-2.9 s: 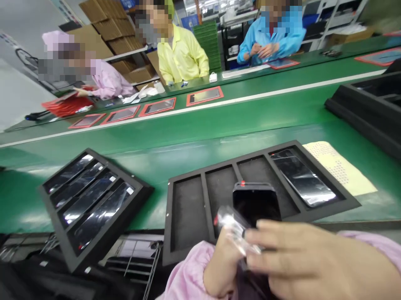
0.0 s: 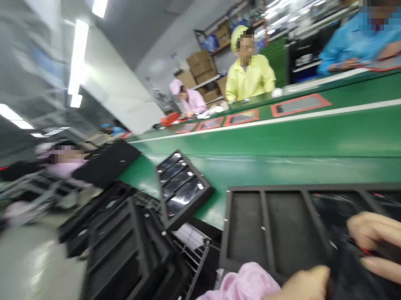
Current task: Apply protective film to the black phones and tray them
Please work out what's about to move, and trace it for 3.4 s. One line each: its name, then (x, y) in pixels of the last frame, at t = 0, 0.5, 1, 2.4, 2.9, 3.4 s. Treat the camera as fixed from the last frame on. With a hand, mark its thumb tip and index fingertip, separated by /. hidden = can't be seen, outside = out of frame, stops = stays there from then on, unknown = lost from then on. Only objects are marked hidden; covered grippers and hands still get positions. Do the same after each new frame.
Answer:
black phone: (360, 275) (345, 278) (329, 281) (339, 267) (335, 266) (298, 242)
clear protective film: hidden hidden hidden (300, 205) (336, 230) hidden

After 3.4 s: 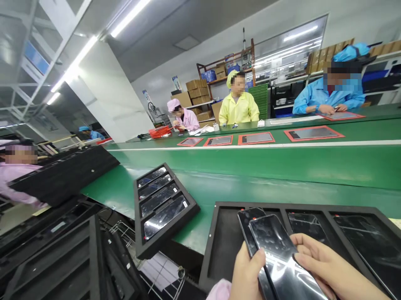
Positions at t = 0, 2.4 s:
black phone: (282, 262) (259, 227)
black phone: (252, 242) (293, 279)
left hand: (263, 245)/(264, 237) (278, 248)/(285, 252)
right hand: (291, 247)/(291, 249) (318, 289)/(298, 290)

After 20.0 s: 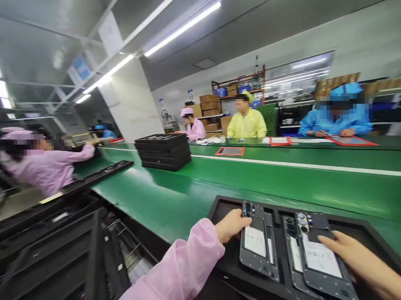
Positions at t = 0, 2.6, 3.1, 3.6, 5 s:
stack of open-backed phones: (259, 240) hidden hidden (290, 221) (321, 231)
right hand: (320, 231)/(322, 240) outside unknown

